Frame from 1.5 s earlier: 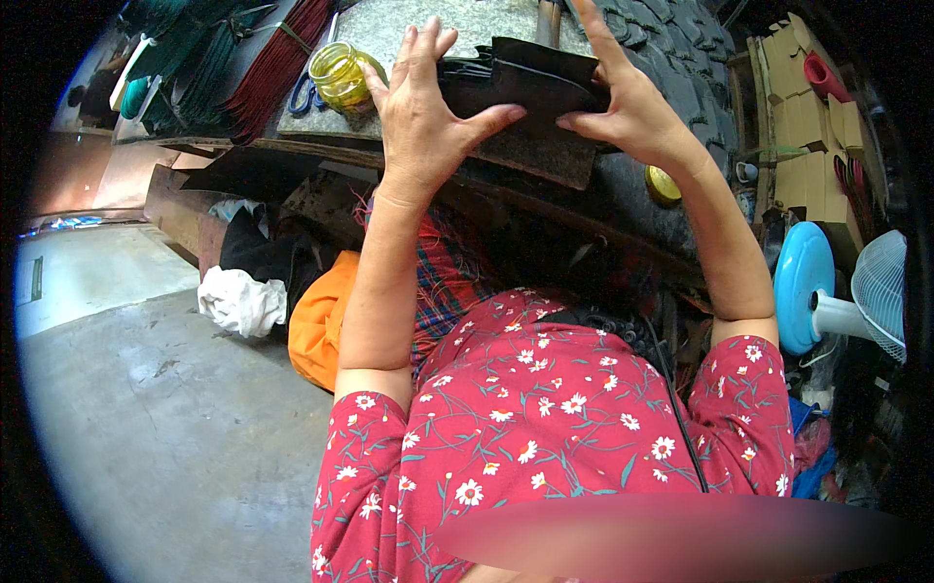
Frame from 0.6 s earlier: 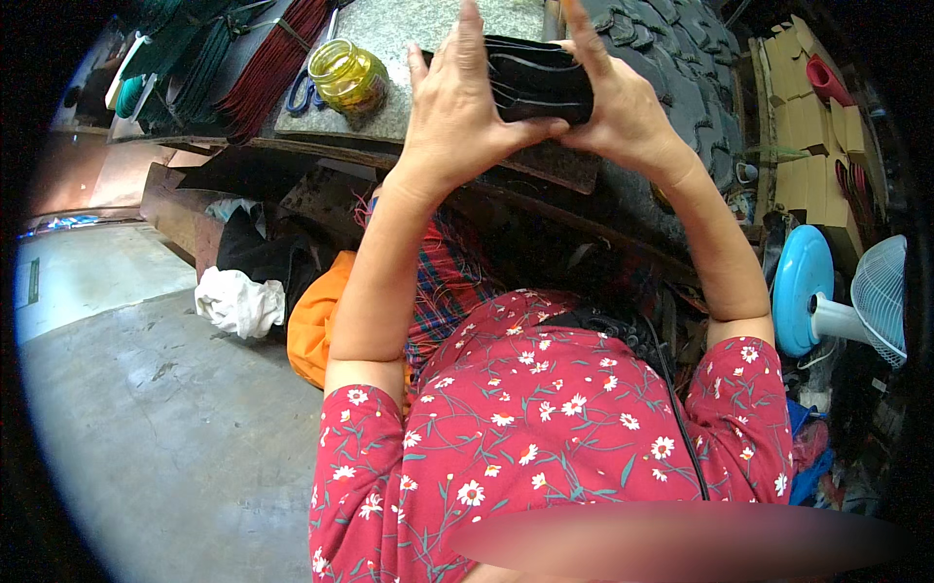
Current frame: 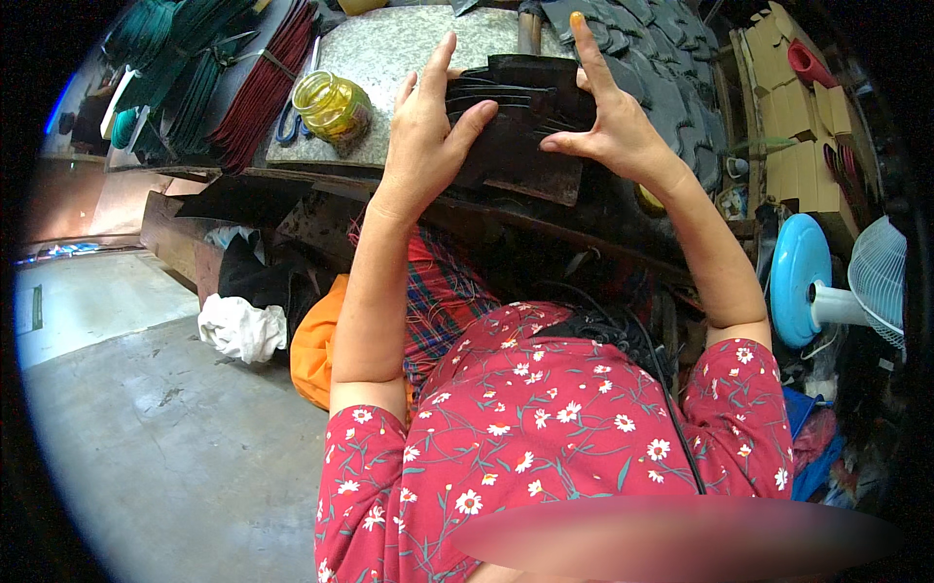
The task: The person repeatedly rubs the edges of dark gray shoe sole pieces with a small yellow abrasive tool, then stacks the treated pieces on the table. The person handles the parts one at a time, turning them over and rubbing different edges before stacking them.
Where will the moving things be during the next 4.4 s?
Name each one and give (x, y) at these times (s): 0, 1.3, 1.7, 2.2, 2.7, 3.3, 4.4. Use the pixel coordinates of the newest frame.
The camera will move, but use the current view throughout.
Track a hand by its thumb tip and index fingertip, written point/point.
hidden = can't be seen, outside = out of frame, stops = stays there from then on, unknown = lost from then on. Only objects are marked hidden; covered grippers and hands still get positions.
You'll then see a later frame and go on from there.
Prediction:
stack of dark gray shoe pieces: (514, 117) (360, 166) (332, 204) (342, 205) (460, 168) (502, 204) (447, 201)
single dark gray shoe piece: hidden (370, 185) (338, 222) (348, 220) (466, 174) (503, 210) (444, 208)
left hand: (499, 106)/(449, 38) (383, 213)/(364, 174) (322, 242)/(323, 208) (338, 238)/(330, 200) (471, 191)/(453, 161) (488, 208)/(485, 178) (415, 190)/(425, 167)
right hand: (536, 137)/(570, 20) (422, 211)/(412, 62) (346, 75)/(319, 73) (325, 52)/(352, 52) (467, 136)/(439, 73) (510, 152)/(474, 105) (535, 201)/(498, 136)

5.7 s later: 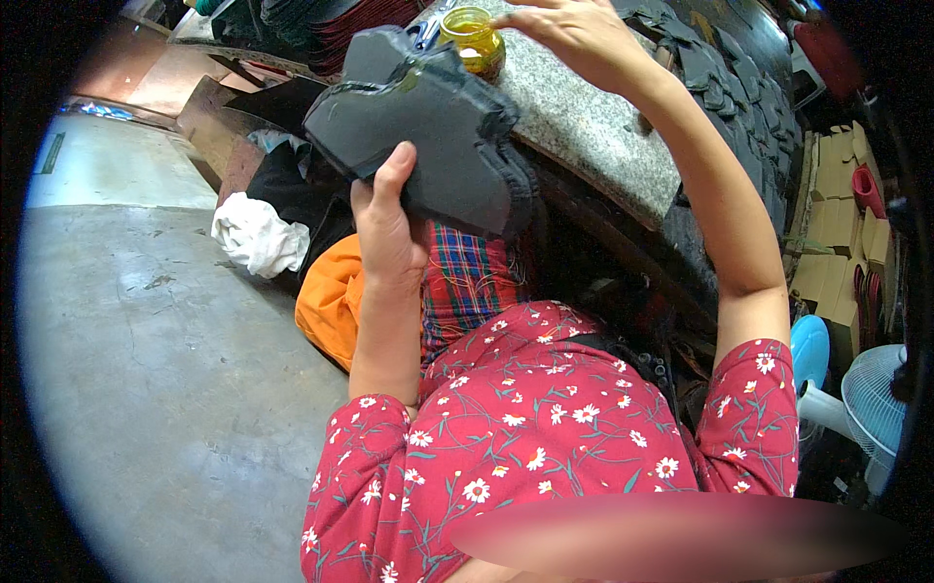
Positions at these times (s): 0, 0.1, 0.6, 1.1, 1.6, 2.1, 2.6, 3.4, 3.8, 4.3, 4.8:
stack of dark gray shoe pieces: (423, 131) (446, 132) (528, 133) (530, 135) (529, 139) (514, 135) (516, 135) (551, 137) (543, 171) (525, 180) (548, 144)
single dark gray shoe piece: (420, 146) (440, 144) (524, 143) (525, 141) (521, 140) (509, 136) (510, 134) (564, 145) (693, 19) (626, 2) hidden
left hand: (399, 146)/(395, 121) (420, 138)/(418, 112) (531, 150)/(508, 109) (526, 143)/(510, 106) (516, 142)/(504, 109) (499, 134)/(489, 108) (507, 133)/(496, 109) (557, 166)/(541, 136) (537, 183)/(511, 147) (521, 214)/(505, 166) (548, 176)/(533, 140)
right hand: (510, 18)/(508, 21) (567, 22)/(543, 40) (636, 199)/(599, 107) (647, 172)/(586, 98) (661, 203)/(592, 133) (666, 214)/(590, 146) (632, 291)/(604, 195) (627, 179)/(589, 139) (737, 32)/outside outside (651, 51)/(654, 16)

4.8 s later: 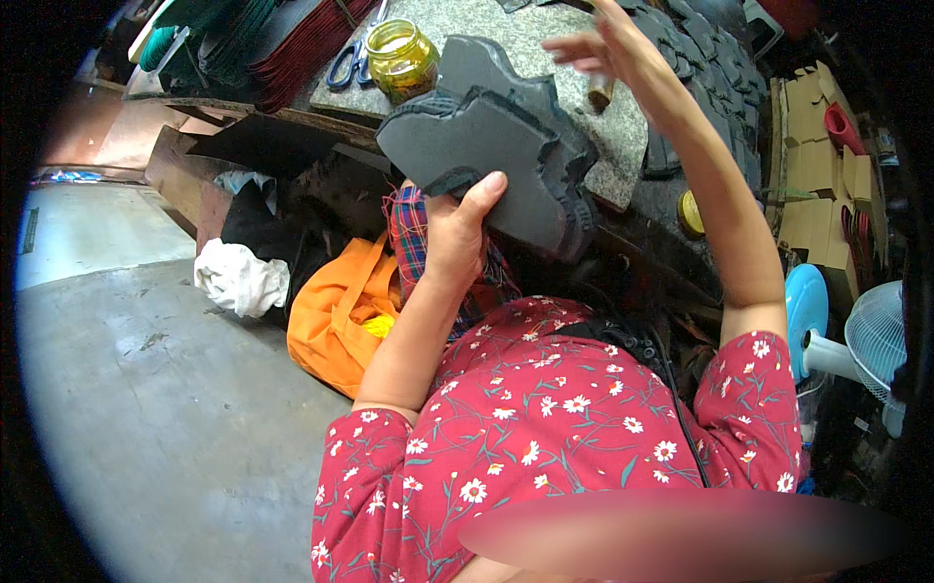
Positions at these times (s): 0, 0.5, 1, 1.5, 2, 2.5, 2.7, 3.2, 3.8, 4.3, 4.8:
stack of dark gray shoe pieces: (492, 143) (540, 93) (558, 114) (554, 116) (561, 123) (577, 105) (582, 114) (562, 119) (550, 125) stops
left hand: (495, 176)/(478, 141) (509, 144)/(395, 109) (545, 155)/(496, 72) (547, 149)/(498, 71) (553, 159)/(509, 72) (562, 145)/(531, 56) (574, 146)/(545, 65) (594, 159)/(511, 32) (387, 144)/(364, 85) (385, 150)/(372, 91) (370, 143)/(348, 72)
right hand: (582, 26)/outside (605, 138)/(655, 30) (595, 149)/(644, 38) (594, 139)/(640, 29) (592, 156)/(637, 44) (596, 154)/(660, 40) (606, 148)/(658, 38) (589, 151)/(622, 51) (582, 160)/(619, 67) (581, 157)/(617, 64) (582, 148)/(617, 64)

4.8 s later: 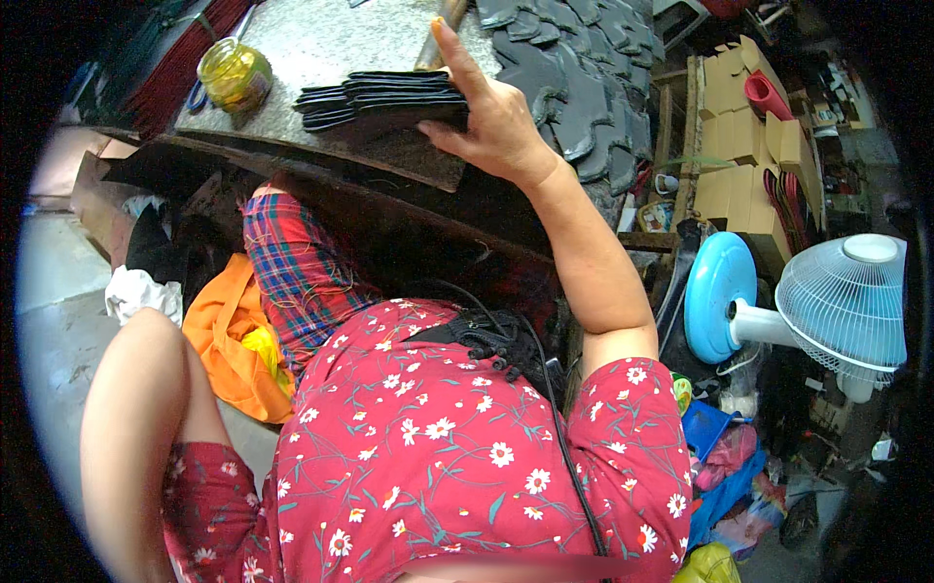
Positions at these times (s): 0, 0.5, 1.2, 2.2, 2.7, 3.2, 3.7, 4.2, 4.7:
stack of dark gray shoe pieces: (382, 105) (333, 141) (279, 215) (375, 226) (388, 255) (374, 254) (349, 242) (341, 240) (336, 250)
left hand: (161, 171)/(125, 115) (387, 260)/(363, 180) (283, 238)/(288, 198) (370, 241)/(384, 199) (380, 269)/(408, 216) (363, 260)/(393, 216) (342, 233)/(366, 196) (326, 236)/(354, 196) (327, 253)/(355, 212)
right hand: (426, 125)/(443, 21) (409, 173)/(421, 21) (285, 10)/(256, 25) (424, 100)/(351, 130) (420, 139)/(368, 134) (462, 123)/(379, 155) (440, 239)/(397, 173) (473, 175)/(399, 172) (366, 180)/(329, 156)

